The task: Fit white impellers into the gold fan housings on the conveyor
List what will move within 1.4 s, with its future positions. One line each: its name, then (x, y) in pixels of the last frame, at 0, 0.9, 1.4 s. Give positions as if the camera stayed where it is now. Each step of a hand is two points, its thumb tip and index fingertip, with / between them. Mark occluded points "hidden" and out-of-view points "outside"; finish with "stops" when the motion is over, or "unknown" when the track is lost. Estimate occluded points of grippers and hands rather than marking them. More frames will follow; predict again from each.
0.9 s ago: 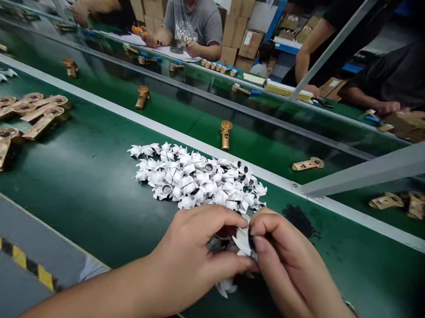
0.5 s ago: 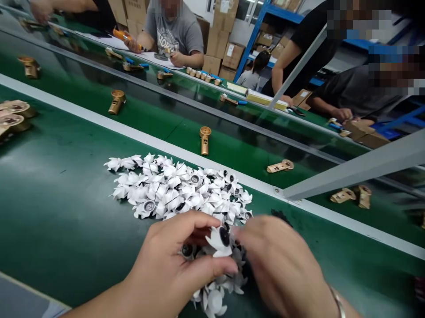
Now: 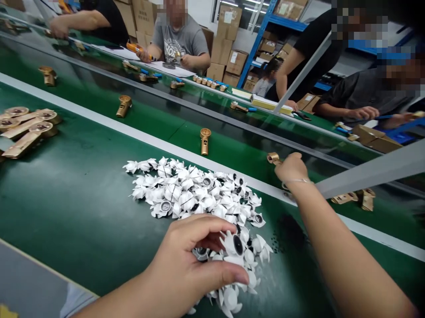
white impeller: (233, 245) (221, 228) (220, 228)
gold fan housing: (274, 159) (241, 224) (240, 226)
left hand: (248, 277)/(237, 235) (237, 254)/(213, 225) (235, 252)/(212, 229)
right hand: (273, 156)/(276, 152) (255, 249)/(243, 231) (257, 255)/(244, 226)

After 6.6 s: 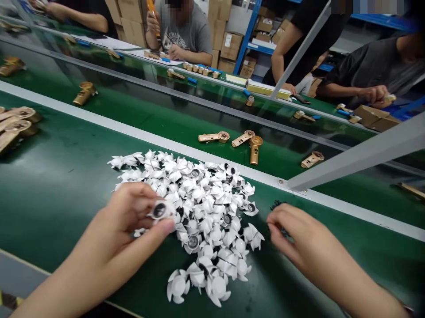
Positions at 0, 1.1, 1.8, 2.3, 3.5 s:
white impeller: hidden (210, 227) (161, 183) (181, 208) (192, 207)
gold fan housing: (214, 137) (214, 137) (183, 122) (222, 220) (216, 222)
right hand: (269, 226)/(270, 234) (230, 236)/(217, 236) (190, 132)/(188, 107) (213, 241)/(197, 170) unknown

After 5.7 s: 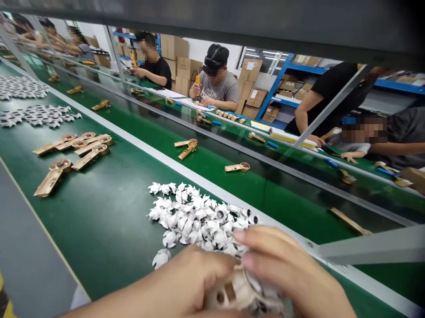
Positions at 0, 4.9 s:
gold fan housing: (240, 292) (202, 164)
right hand: (252, 310)/(237, 266) (305, 281)/(303, 294)

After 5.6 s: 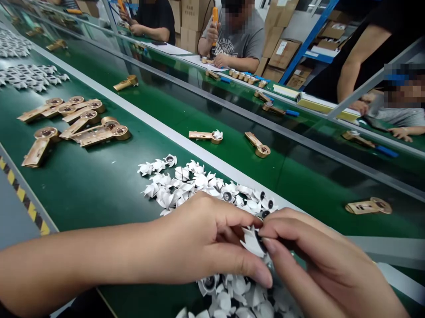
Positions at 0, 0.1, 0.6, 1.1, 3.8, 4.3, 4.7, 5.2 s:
white impeller: (253, 241) (252, 241) (241, 196) (220, 161) hidden hidden hidden hidden
gold fan housing: (258, 144) (258, 144) (258, 144) (250, 141) (289, 175) (266, 164) stops
left hand: (284, 292)/(272, 266) (283, 290)/(270, 267) (251, 216)/(250, 192) (227, 164)/(224, 147) unknown
right hand: (267, 240)/(263, 244) (267, 238)/(262, 242) (260, 177)/(256, 159) (254, 136)/(265, 124) (307, 159)/(311, 162) (331, 299)/(313, 293) (318, 279)/(319, 298) (260, 247)/(251, 249)

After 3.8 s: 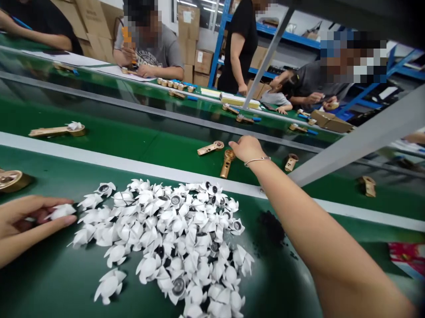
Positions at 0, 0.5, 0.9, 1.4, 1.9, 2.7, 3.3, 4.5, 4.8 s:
gold fan housing: (228, 161) (117, 143) stops
white impeller: hidden hidden hidden (167, 239) (159, 226) (57, 178) (109, 218) hidden hidden
gold fan housing: (211, 148) (211, 148) (211, 148) (211, 148) (211, 148) (173, 138) (169, 211) (235, 158) (238, 162)
right hand: (231, 146)/(235, 147) (265, 239)/(258, 242) (256, 230)/(258, 243) (189, 235)/(178, 241) (187, 238)/(165, 234) (162, 138)/(163, 116) (164, 222)/(155, 180) (229, 152)/(237, 148) (237, 159)/(242, 154)

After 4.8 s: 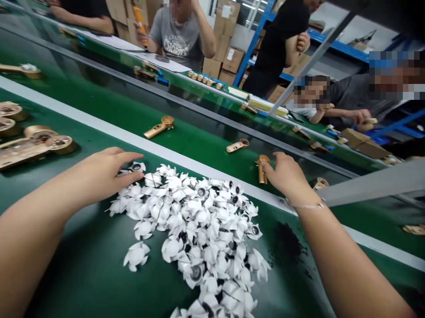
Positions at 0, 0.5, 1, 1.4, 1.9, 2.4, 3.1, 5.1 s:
gold fan housing: (263, 168) (194, 135) stops
white impeller: (136, 168) (145, 163) (157, 157) (225, 230) (222, 230) (186, 165) (167, 155) hidden
gold fan housing: (238, 145) (238, 145) (238, 145) (238, 145) (238, 145) (198, 129) (253, 203) (257, 170)
right hand: (262, 164)/(267, 161) (289, 259)/(280, 257) (277, 248)/(279, 260) (245, 236)/(241, 243) (237, 239)/(233, 245) (199, 128)/(201, 119) (260, 204)/(264, 159) (287, 251)/(278, 251)

